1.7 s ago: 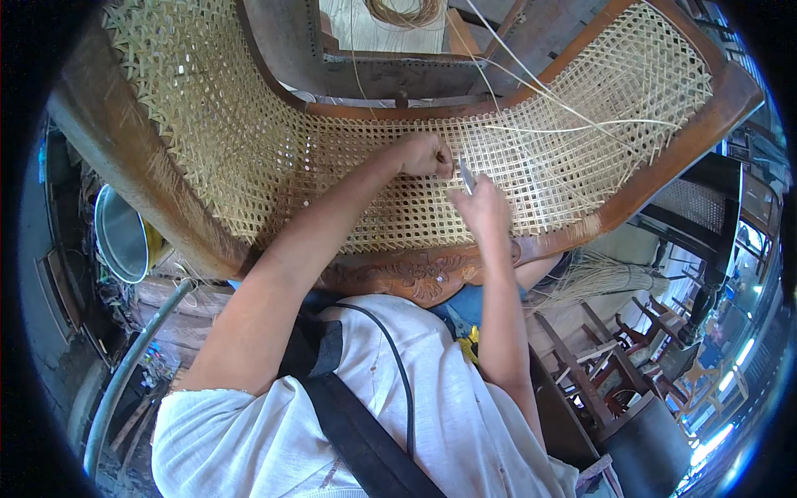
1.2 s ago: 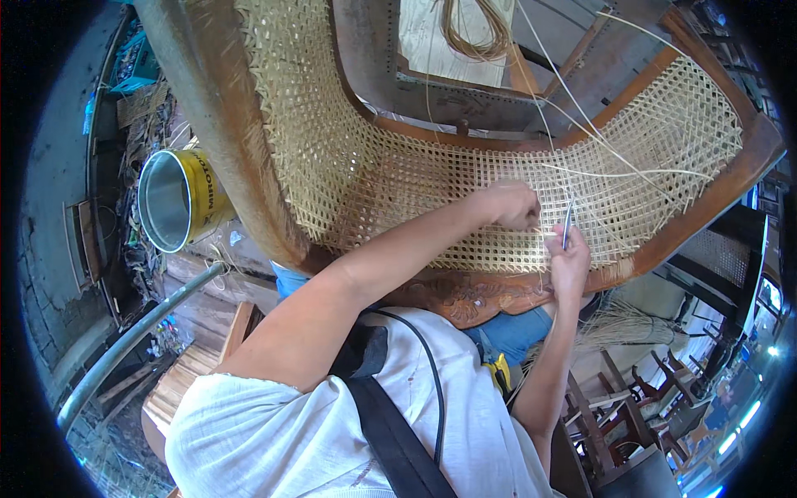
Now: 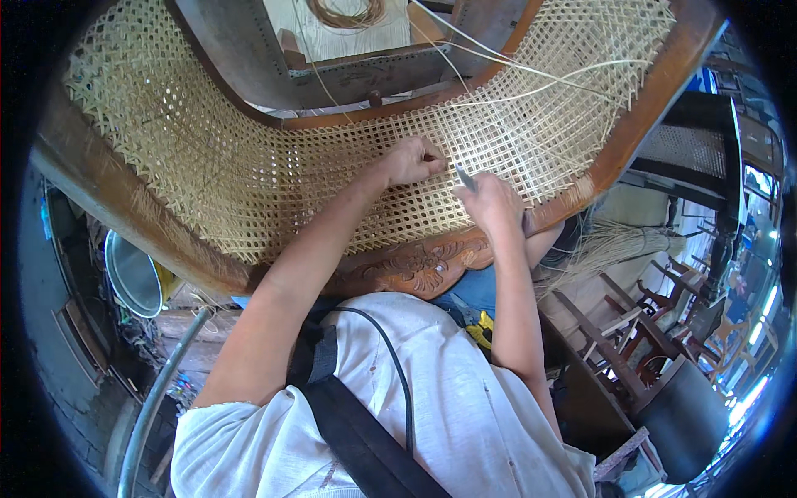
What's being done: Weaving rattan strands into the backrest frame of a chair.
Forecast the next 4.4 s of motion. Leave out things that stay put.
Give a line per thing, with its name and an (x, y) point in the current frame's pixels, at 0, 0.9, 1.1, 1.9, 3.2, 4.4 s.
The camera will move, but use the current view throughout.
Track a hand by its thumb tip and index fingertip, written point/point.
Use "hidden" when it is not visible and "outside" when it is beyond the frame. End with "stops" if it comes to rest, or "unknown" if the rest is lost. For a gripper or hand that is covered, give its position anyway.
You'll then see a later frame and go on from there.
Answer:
curved metal weaving tool: (467, 179) (502, 178) (495, 167) (465, 185) (514, 198) (476, 191)
long rattan strand: (448, 172) (452, 175) (478, 178) (455, 176) (417, 164) (465, 174)
left hand: (439, 167)/(441, 165) (443, 176)/(448, 168) (472, 172)/(474, 174) (453, 167)/(453, 164) (413, 155)/(412, 149) (460, 164)/(454, 163)
right hand: (465, 192)/(475, 192) (498, 189)/(504, 194) (491, 180)/(495, 185) (467, 188)/(471, 191) (519, 204)/(522, 199) (486, 198)/(490, 197)

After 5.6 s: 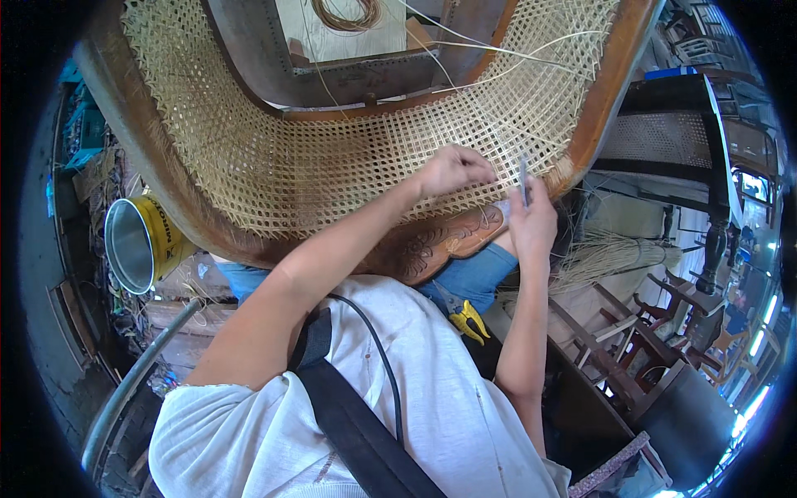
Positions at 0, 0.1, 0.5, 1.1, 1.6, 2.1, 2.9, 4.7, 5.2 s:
curved metal weaving tool: (524, 182) (488, 179) (469, 185) (459, 168) (527, 184) (476, 187) (456, 162) (480, 178) (527, 191)
long rattan strand: (497, 182) (472, 169) (458, 173) (450, 182) (499, 196) (463, 175) (443, 177) (471, 187) (510, 198)
left hand: (491, 178)/(493, 176) (463, 165)/(463, 164) (452, 162)/(448, 162) (448, 180)/(452, 180) (491, 188)/(494, 186) (457, 165)/(455, 166) (447, 174)/(448, 172) (473, 184)/(472, 184) (501, 199)/(505, 197)
right hand: (518, 188)/(523, 183) (498, 196)/(502, 192) (477, 192)/(481, 194) (465, 185)/(472, 181) (515, 194)/(526, 186) (483, 195)/(484, 197) (463, 188)/(467, 175) (487, 199)/(492, 195) (519, 203)/(526, 196)

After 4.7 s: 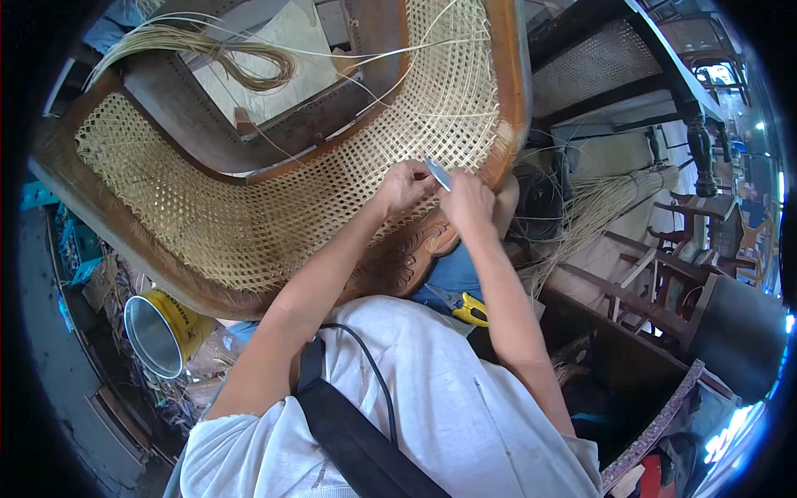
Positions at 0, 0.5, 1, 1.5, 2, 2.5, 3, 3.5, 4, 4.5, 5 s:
curved metal weaving tool: (438, 174) (483, 169) (459, 188) (462, 189) (445, 166) (454, 205) (454, 174) (465, 179) (462, 181) (448, 166) (435, 164)
yellow-handled cutters: (467, 308) (467, 308) (467, 308) (467, 308) (467, 308) (467, 308) (454, 299) (497, 231) (498, 232) (493, 265) (491, 262)
long rattan strand: (435, 186) (472, 181) (448, 184) (453, 184) (451, 184) (472, 188) (477, 185) (480, 182) (469, 179) (465, 184) (453, 183)
left hand: (435, 182)/(435, 182) (462, 186)/(467, 183) (441, 176)/(441, 178) (446, 175)/(445, 175) (447, 184)/(440, 180) (463, 198)/(476, 212) (464, 185)/(461, 180) (468, 187)/(470, 177) (471, 187)/(466, 187) (460, 184)/(456, 186) (454, 176)/(443, 170)
right hand: (451, 191)/(455, 186) (479, 184)/(483, 174) (466, 192)/(473, 194) (467, 191)/(468, 188) (458, 187)/(465, 179) (455, 239)/(468, 216) (463, 316)/(453, 289) (483, 226)/(483, 225) (483, 218)/(483, 223) (475, 260)/(474, 257) (471, 256)/(470, 253)

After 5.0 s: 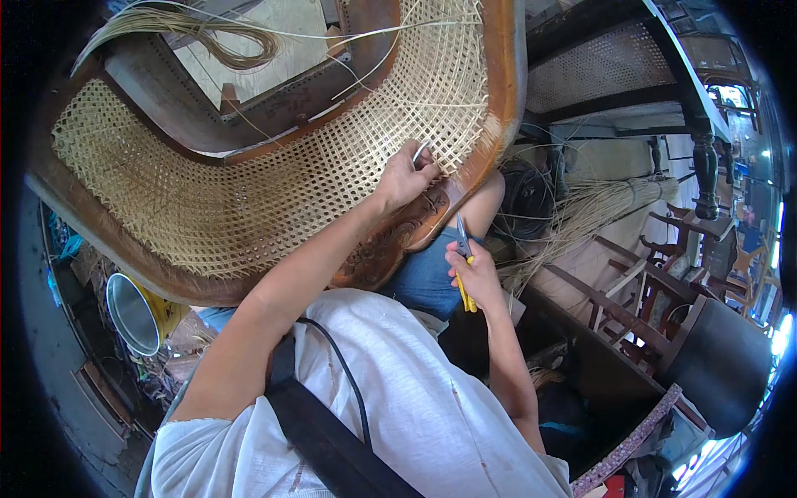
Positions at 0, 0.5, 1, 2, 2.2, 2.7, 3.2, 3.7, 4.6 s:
curved metal weaving tool: (418, 153) (444, 161) (423, 156) (275, 140) (277, 139) hidden hidden hidden hidden
yellow-handled cutters: (467, 263) (465, 262) (465, 263) (290, 175) (288, 176) (365, 233) (433, 307) stops
long rattan strand: (436, 174) (251, 126) (251, 126) (234, 129) stops
left hand: (437, 168)/(426, 160) (465, 183)/(466, 191) (443, 176)/(428, 176) (283, 149)/(278, 146) (284, 150)/(279, 145) (279, 136)/(272, 137) stops
right hand: (448, 253)/(448, 250) (448, 253)/(449, 251) (447, 255)/(451, 252) (279, 170)/(278, 176) (278, 165)/(276, 171) (361, 243)/(370, 236) (340, 188)/(337, 186) (295, 143)/(292, 142) (299, 147)/(289, 145)

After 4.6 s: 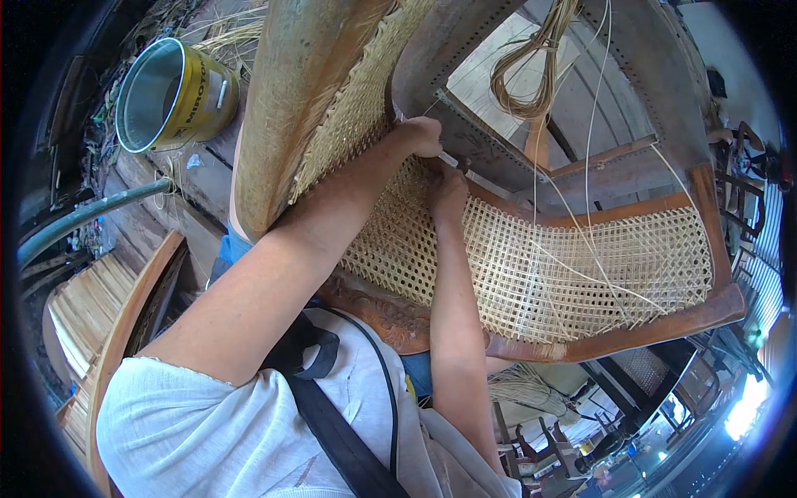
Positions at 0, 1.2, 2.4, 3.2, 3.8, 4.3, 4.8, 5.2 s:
curved metal weaving tool: hidden (479, 331) hidden (454, 361) (484, 370) (472, 360) (459, 344) (450, 316)
yellow-handled cutters: (410, 385) (410, 385) (410, 385) (410, 385) (440, 402) (464, 414) (446, 404) (395, 388)
long rattan strand: (431, 107) (518, 376) outside (497, 447) (506, 447) (491, 443) (474, 421) (349, 355)
left hand: (435, 149)/(430, 140) (475, 365)/(476, 345) unknown
right hand: (440, 176)/(436, 164) (489, 373)/(488, 359) (485, 408)/(486, 405) (508, 429)/(505, 431) (386, 383)/(399, 360) (448, 416)/(461, 406) (430, 410)/(439, 404) (411, 371)/(433, 357)

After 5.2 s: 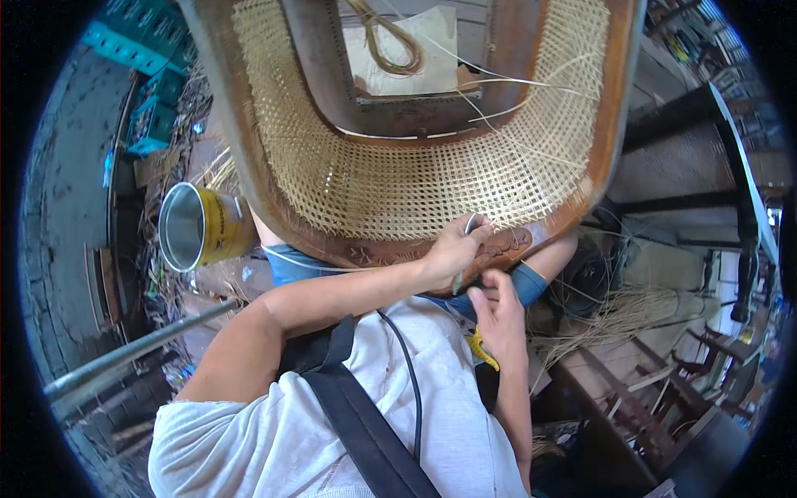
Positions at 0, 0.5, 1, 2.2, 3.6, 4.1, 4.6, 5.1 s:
curved metal weaving tool: (468, 229) (469, 245) (490, 152) (454, 143) (434, 151) (469, 165) (433, 167) (429, 165)
long rattan strand: (361, 269) (391, 159) (395, 119) (424, 122) (416, 129) (447, 169) (430, 162) (421, 160)
left hand: (491, 226)/(490, 231) (388, 152)/(388, 149) (337, 111)/(337, 109) (427, 139)/(427, 139) (415, 155)/(415, 153) (438, 154)/(436, 156) (426, 155)/(422, 156) (423, 151)/(420, 153)
right hand: (470, 301)/(482, 276) (452, 244)/(454, 245) (469, 163)/(468, 171) (438, 148)/(438, 152) (425, 167)/(437, 166) (461, 176)/(466, 183) (438, 171)/(442, 169) (433, 171)/(439, 169)

